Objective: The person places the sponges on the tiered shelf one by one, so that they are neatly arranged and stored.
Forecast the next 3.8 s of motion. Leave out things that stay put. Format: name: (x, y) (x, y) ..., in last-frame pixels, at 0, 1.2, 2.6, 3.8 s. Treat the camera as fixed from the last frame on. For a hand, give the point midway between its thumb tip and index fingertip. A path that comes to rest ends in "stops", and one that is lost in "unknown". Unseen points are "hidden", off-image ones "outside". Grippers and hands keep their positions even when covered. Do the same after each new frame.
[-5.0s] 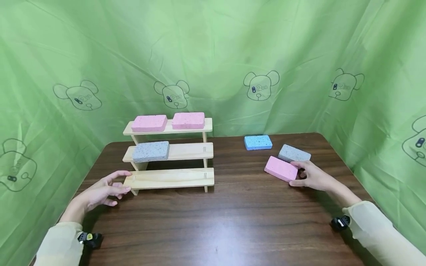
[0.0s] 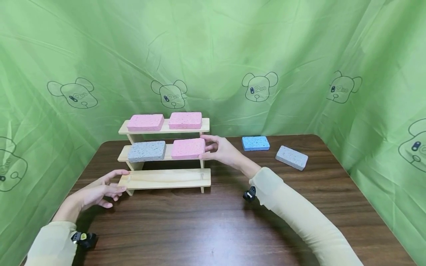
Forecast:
right hand: (198, 147) (197, 148) (199, 148) (245, 133)

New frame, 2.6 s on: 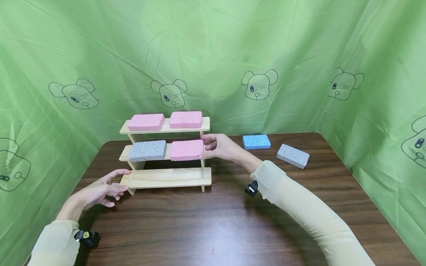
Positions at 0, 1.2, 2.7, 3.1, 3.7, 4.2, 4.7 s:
blue sponge: (256, 142) (256, 142) (248, 148) (246, 149) (245, 151) (245, 151) (240, 152)
right hand: (199, 147) (246, 132) (253, 151) stops

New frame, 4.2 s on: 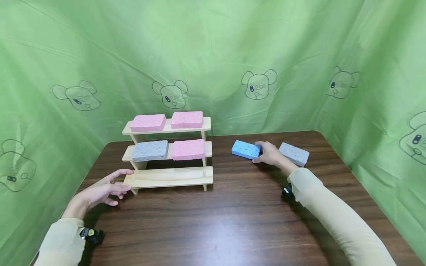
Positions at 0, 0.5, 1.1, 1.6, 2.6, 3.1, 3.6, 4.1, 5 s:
blue sponge: (246, 150) (242, 150) (225, 124) (176, 152) (145, 180) stops
right hand: (254, 152) (251, 150) (236, 129) (190, 155) (155, 182) (155, 180) (156, 179) (158, 179) (168, 185)

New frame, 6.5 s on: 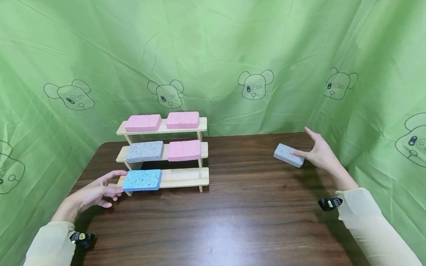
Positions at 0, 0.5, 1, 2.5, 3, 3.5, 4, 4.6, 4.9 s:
gray sponge: (289, 155) (289, 155) (289, 155) (288, 155) (288, 155) (286, 155) (268, 152) (238, 162) (220, 167)
right hand: (300, 139) (304, 152) (301, 158) (298, 158) (298, 158) (296, 157) (280, 152) (249, 161) (231, 168)

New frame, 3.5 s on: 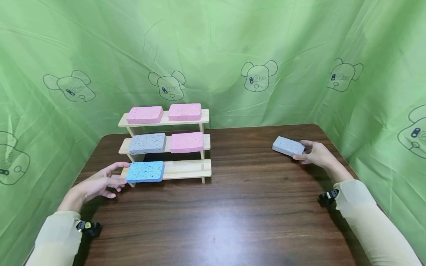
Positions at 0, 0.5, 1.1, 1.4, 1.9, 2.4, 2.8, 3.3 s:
gray sponge: (288, 147) (272, 144) (242, 154) (224, 159) (193, 166) (187, 168) stops
right hand: (298, 149) (282, 144) (252, 153) (234, 160) (203, 166) (195, 168) stops

